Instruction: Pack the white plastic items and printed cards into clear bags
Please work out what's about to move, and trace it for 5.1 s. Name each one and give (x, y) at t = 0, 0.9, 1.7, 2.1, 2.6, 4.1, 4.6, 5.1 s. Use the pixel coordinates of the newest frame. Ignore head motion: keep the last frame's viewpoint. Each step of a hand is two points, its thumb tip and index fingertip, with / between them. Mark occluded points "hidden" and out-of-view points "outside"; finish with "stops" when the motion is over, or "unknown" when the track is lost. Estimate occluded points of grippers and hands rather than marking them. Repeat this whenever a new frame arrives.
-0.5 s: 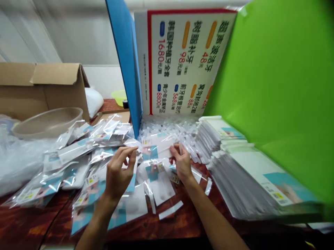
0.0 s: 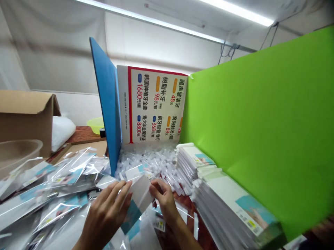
clear bag with printed card: (136, 203) (153, 213) (149, 213) (152, 214) (149, 217) (149, 219) (149, 222) (151, 226)
white plastic tube: hidden hidden (161, 177) (160, 182) (150, 200) hidden hidden hidden
white plastic tube: hidden hidden hidden hidden hidden hidden (157, 181) (154, 195)
left hand: (129, 195)/(133, 184) (145, 206)/(144, 194) (141, 203)/(143, 194) (143, 206)/(144, 201) (141, 202)/(145, 198) (141, 201)/(144, 195) (142, 202)/(148, 198) (145, 204)/(150, 200)
right hand: (149, 185)/(148, 189) (170, 180)/(168, 179) (162, 176)/(163, 167) (162, 177)/(163, 174) (154, 192)/(161, 191) (176, 180)/(174, 179) (164, 177)/(160, 176) (160, 183)/(162, 181)

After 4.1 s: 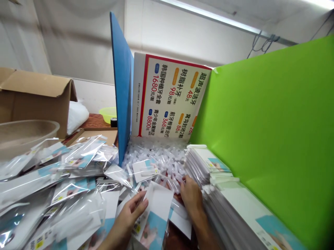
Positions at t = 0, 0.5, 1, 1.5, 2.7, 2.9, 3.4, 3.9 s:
clear bag with printed card: (154, 217) (155, 220) (156, 224) (156, 224) (154, 225) (153, 222) (155, 223) (156, 226)
white plastic tube: hidden (165, 179) (161, 193) (158, 202) (153, 214) (152, 207) hidden hidden
left hand: (148, 197)/(150, 190) (149, 199)/(154, 194) (152, 202)/(157, 197) (152, 201)/(155, 196) (152, 202)/(155, 199) (150, 198)/(152, 193) (152, 203)/(151, 197) (154, 207)/(152, 199)
right hand: (183, 181)/(181, 179) (172, 176)/(168, 174) (169, 182)/(170, 180) (164, 190)/(163, 198) (179, 193)/(158, 200) (176, 196)/(160, 180) (169, 179)/(169, 185) (169, 184)/(166, 182)

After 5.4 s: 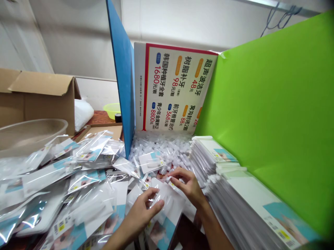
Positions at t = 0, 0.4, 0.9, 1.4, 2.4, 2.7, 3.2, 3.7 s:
clear bag with printed card: (164, 215) (165, 216) (166, 216) (165, 217) (165, 218) (171, 202) (145, 166) (138, 164)
left hand: (163, 199)/(161, 192) (163, 199)/(161, 192) (162, 200)/(160, 192) (163, 200)/(161, 193) (163, 200)/(162, 192) (161, 195)/(159, 182) (143, 178)/(133, 168) (134, 176)/(137, 171)
right hand: (170, 177)/(168, 177) (171, 176)/(170, 178) (173, 175)/(173, 182) (176, 176)/(176, 184) (174, 173)/(177, 180) (180, 165)/(180, 170) (174, 166)/(170, 164) (167, 171)/(164, 170)

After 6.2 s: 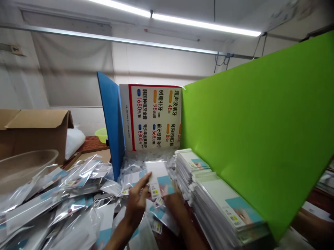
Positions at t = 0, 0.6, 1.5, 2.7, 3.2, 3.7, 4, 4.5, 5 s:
clear bag with printed card: (159, 181) (140, 204) (142, 213) (144, 217) (145, 215) (145, 217) (145, 219) stops
white plastic tube: hidden hidden (157, 183) (154, 189) (152, 189) (150, 195) (150, 196) (150, 196) (146, 201)
left hand: (148, 184)/(152, 173) (137, 193)/(137, 192) (141, 198)/(139, 193) (140, 196)/(140, 196) (139, 195)/(142, 193) (142, 198)/(145, 195) (142, 200)/(144, 194) (145, 207)/(144, 193) (146, 208)/(145, 194)
right hand: (165, 192)/(163, 183) (167, 194)/(164, 187) (155, 183)/(155, 175) (156, 185)/(157, 183) (156, 187)/(158, 182) (155, 188)/(157, 186) (156, 188)/(157, 183) (155, 189)/(157, 186) (153, 193)/(155, 190)

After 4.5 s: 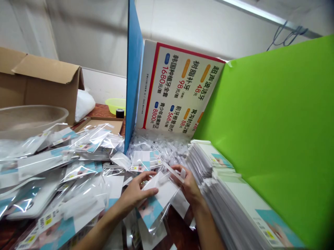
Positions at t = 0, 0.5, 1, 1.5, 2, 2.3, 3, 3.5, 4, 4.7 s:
clear bag with printed card: (157, 199) (157, 201) (157, 200) (158, 201) (158, 199) (158, 200) (158, 201) (158, 200) (156, 190) (157, 184)
white plastic tube: (163, 179) (158, 183) (155, 183) (156, 182) (156, 182) (156, 182) (157, 183) (157, 182) hidden hidden
left hand: (158, 190)/(156, 174) (159, 190)/(156, 175) (159, 190)/(157, 176) (159, 190)/(157, 175) (158, 187)/(157, 175) (159, 188)/(158, 176) (157, 181)/(158, 176) (156, 180)/(156, 175) (153, 177)/(152, 167) (153, 177)/(152, 166)
right hand: (170, 174)/(171, 170) (168, 178)/(169, 175) (167, 178)/(169, 176) (170, 170)/(168, 173) (178, 164)/(173, 168) (178, 165)/(175, 166) (169, 175)/(168, 171) (170, 172)/(166, 173) (177, 168)/(164, 171) (160, 183)/(162, 187)

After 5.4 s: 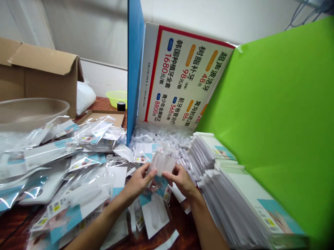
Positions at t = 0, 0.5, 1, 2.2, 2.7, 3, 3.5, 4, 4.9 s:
clear bag with printed card: (160, 174) (161, 177) (160, 178) (156, 167) (141, 155) (143, 147) (140, 146) stops
clear bag with printed card: (255, 200) (255, 200) (255, 200) (255, 200) (255, 200) (255, 200) (258, 199) (219, 179) (149, 170)
left hand: (158, 170)/(159, 170) (162, 177)/(161, 167) (163, 178)/(161, 166) (154, 164)/(149, 155) (144, 156)/(145, 153) (139, 158)/(146, 158) (143, 158)/(148, 161) (150, 166)/(160, 168) (151, 161)/(150, 158)
right hand: (162, 173)/(166, 176) (174, 163)/(169, 156) (173, 163)/(168, 162) (170, 162)/(168, 152) (168, 162)/(165, 153) (171, 161)/(166, 158) (252, 210)/(250, 201) (228, 194)/(233, 185) (184, 167)/(180, 164)

